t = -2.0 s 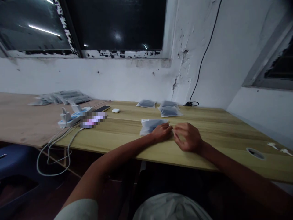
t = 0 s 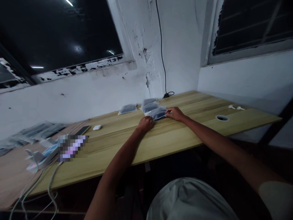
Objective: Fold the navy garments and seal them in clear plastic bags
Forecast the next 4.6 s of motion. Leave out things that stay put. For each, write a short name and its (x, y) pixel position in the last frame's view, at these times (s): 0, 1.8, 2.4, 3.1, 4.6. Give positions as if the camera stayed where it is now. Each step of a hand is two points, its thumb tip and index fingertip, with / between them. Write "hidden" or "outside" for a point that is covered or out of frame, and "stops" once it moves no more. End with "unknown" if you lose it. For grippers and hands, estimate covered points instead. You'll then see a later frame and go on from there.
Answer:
clear plastic bag: (157, 114) (141, 123) (126, 123) stops
navy garment: (158, 114) (164, 109) (160, 111) (160, 122) (158, 119)
left hand: (153, 121)/(153, 121) (140, 129)/(139, 126) (150, 118)/(148, 109) (152, 122)/(145, 117) (150, 111)/(148, 109)
right hand: (165, 116)/(166, 114) (168, 105)/(166, 104) (163, 107)/(162, 106) (165, 113)/(166, 106) (160, 116)/(160, 111)

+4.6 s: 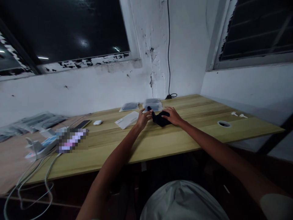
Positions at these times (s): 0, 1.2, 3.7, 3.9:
clear plastic bag: (127, 120) (127, 120) (157, 114) (160, 115)
left hand: (152, 111)/(150, 109) (145, 112)/(144, 114) (162, 125)/(166, 115) (164, 127)/(170, 117)
right hand: (162, 116)/(161, 111) (164, 121)/(166, 118) unknown

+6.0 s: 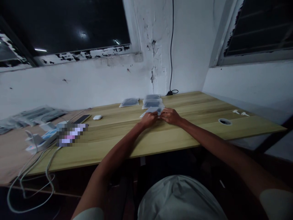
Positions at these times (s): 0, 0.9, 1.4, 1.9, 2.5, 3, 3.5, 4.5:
clear plastic bag: (152, 112) (152, 112) (152, 112) (148, 111) (127, 108) stops
navy garment: (153, 112) (153, 112) (153, 112) (148, 111) (128, 107) stops
clear plastic bag: (153, 104) (153, 104) (153, 104) (153, 104) (153, 104) (152, 103) (155, 107) (153, 111)
navy garment: (153, 104) (153, 104) (153, 104) (153, 104) (153, 104) (151, 103) (155, 106) (152, 111)
left hand: (157, 118)/(157, 120) (140, 115)/(140, 111) (144, 118)/(142, 106) (154, 119)/(154, 115) (133, 113)/(132, 110) (142, 116)/(144, 112) (143, 116)/(146, 113) (140, 118)/(142, 117)
right hand: (161, 117)/(161, 118) (170, 113)/(169, 109) (171, 114)/(171, 111) (170, 115)/(168, 112) (155, 115)/(154, 110) (148, 115)/(147, 110) (149, 117)/(148, 114) (167, 114)/(167, 114)

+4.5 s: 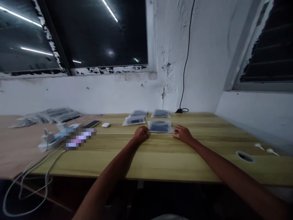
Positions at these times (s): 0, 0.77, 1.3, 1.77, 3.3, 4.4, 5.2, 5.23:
clear plastic bag: (161, 127) (164, 129) (166, 131) (156, 129) (166, 131) stops
navy garment: (160, 128) (161, 130) (160, 132) (171, 121) (166, 139) (165, 134) (169, 150) (169, 151)
left hand: (146, 133)/(149, 131) (155, 129)/(156, 130) (154, 130)/(155, 129) (148, 126)/(148, 125) (152, 141)/(162, 134) (148, 138)/(150, 133) (151, 135)/(153, 134) (151, 136)/(153, 134)
right hand: (176, 133)/(175, 133) (165, 134)/(162, 131) (162, 135)/(160, 131) (176, 117)/(173, 118) unknown

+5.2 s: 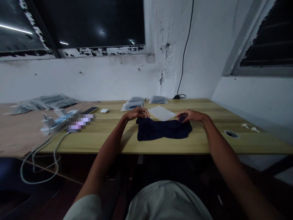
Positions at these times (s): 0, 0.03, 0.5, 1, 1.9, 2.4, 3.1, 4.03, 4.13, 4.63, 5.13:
navy garment: (163, 129) (164, 130) (163, 130) (162, 126) (162, 132) (163, 131) (167, 128) (168, 121) (168, 120) (167, 122) (167, 123)
left hand: (147, 118)/(149, 117) (147, 118)/(150, 117) (142, 127)/(143, 125) unknown
right hand: (181, 121)/(176, 118) (183, 125)/(176, 120) (180, 124)/(179, 124) (176, 118)/(177, 118) (180, 126)/(174, 123) (179, 122)/(177, 121) (186, 117)/(182, 113) (176, 119)/(181, 113) (175, 116)/(180, 110) (174, 123)/(174, 121) (180, 117)/(181, 115)

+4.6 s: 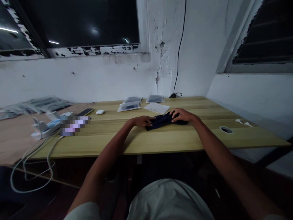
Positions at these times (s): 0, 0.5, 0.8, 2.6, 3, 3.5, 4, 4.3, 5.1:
clear plastic bag: (157, 108) (157, 108) (157, 108) (157, 108) (156, 107) (159, 117) (160, 116) (155, 114) (162, 114)
navy garment: (164, 121) (164, 122) (164, 122) (168, 125) (173, 106) (178, 99) (152, 127) (156, 125) (163, 122)
left hand: (153, 128)/(154, 127) (150, 118)/(149, 118) (148, 125)/(144, 120) (163, 119)/(163, 123) (154, 114)/(155, 111) (153, 123)/(157, 122) (153, 120)/(154, 117) (155, 124)/(158, 117) (161, 124)/(167, 115)
right hand: (171, 122)/(171, 120) (176, 115)/(178, 113) (180, 120)/(185, 118) unknown

